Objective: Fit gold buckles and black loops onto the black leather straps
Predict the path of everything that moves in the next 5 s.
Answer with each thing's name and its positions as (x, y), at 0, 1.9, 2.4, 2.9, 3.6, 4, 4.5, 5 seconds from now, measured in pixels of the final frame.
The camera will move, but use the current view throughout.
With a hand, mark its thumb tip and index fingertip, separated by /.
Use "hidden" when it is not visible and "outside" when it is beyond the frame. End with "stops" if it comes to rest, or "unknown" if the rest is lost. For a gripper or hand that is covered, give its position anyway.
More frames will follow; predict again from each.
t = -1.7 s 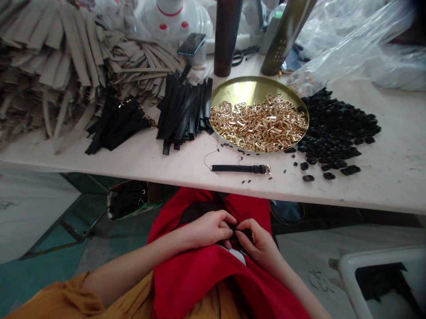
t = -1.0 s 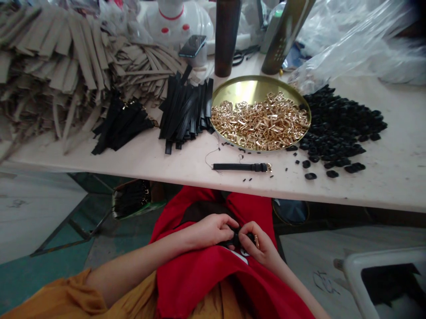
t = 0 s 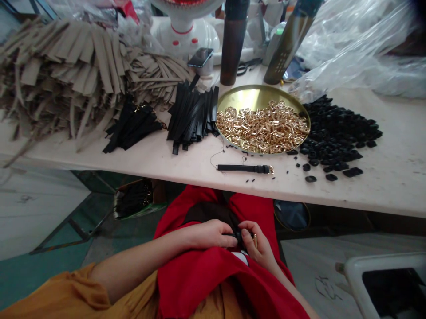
black leather strap with gold buckle: (239, 237) (238, 158) stops
black leather strap: hidden (195, 107) (184, 130) (239, 105) (293, 105) (275, 109) (259, 119) (238, 166)
left hand: (236, 244)/(231, 250) (200, 121)/(197, 123) (185, 134)/(184, 129) (233, 112)/(232, 116) (287, 107)/(286, 110) (270, 110)/(270, 112) (251, 116)/(253, 116) (254, 173)/(250, 164)

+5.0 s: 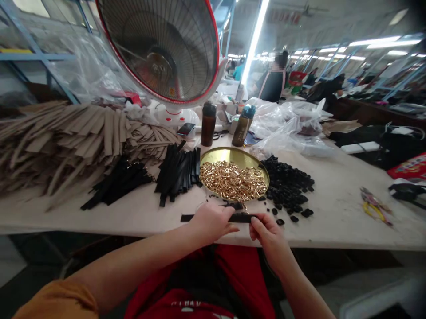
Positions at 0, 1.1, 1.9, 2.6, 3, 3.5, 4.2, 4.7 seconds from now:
black leather strap: (223, 218) (230, 246) (233, 251) (226, 216) (227, 211) (226, 212) (232, 229) (233, 246)
small black loop: hidden (281, 224) (246, 248) (232, 211) (231, 208) hidden hidden hidden
gold buckle: hidden hidden hidden hidden (251, 184) (234, 219) (240, 239) (244, 238)
left hand: (236, 224)/(232, 215) (243, 238)/(248, 238) (228, 254)/(229, 269) (225, 218)/(225, 230) (226, 212)/(225, 223) (235, 219)/(233, 221) (240, 238)/(237, 243) (232, 249)/(236, 253)
right hand: (254, 218)/(251, 218) (278, 227)/(280, 225) (249, 246)/(249, 243) (250, 201)/(251, 202) (252, 185)/(252, 188) (236, 221)/(237, 215) (241, 241)/(241, 236) (247, 236)/(247, 232)

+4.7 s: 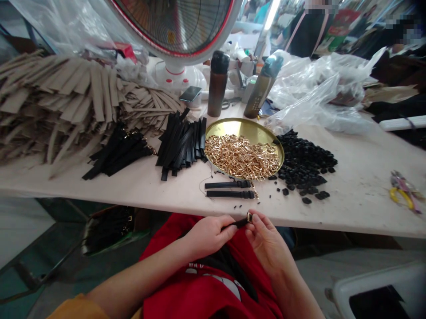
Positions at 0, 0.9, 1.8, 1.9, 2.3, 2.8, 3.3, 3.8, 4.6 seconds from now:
black leather strap: (236, 224) (239, 232) (253, 212) (251, 209) (247, 213) (241, 229) (238, 227) (241, 224) (234, 241)
gold buckle: (249, 217) (233, 228) hidden hidden hidden hidden hidden (240, 224) (245, 242)
small black loop: hidden hidden hidden (287, 187) (260, 209) (251, 226) (246, 227) (244, 224) (239, 240)
left hand: (235, 227)/(239, 231) (237, 235)/(233, 241) (257, 213)/(253, 220) (258, 209)/(254, 217) (249, 215)/(251, 223) (242, 236)/(240, 245) (238, 231)/(237, 240) (238, 228)/(244, 220) (240, 252)/(238, 245)
right hand: (253, 216)/(253, 212) (238, 234)/(240, 236) (286, 187)/(286, 190) (284, 187)/(284, 191) (266, 209)/(262, 210) (255, 225)/(250, 225) (250, 224)/(249, 224) (248, 222)/(247, 220) (248, 236)/(249, 241)

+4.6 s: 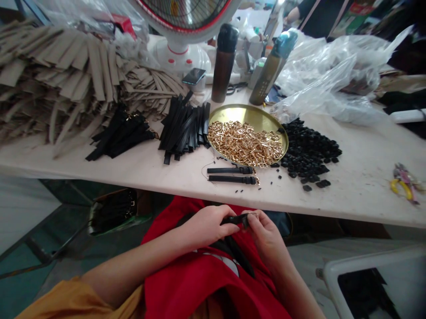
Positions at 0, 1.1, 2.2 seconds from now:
black leather strap: (234, 220) (243, 197) (232, 166)
gold buckle: (245, 221) hidden (258, 167)
small black loop: (240, 219) hidden (251, 167)
left hand: (241, 228)/(238, 223) (247, 200)/(247, 189) (178, 133)/(181, 128)
right hand: (249, 215)/(249, 220) (254, 194)/(247, 191) (272, 176)/(268, 173)

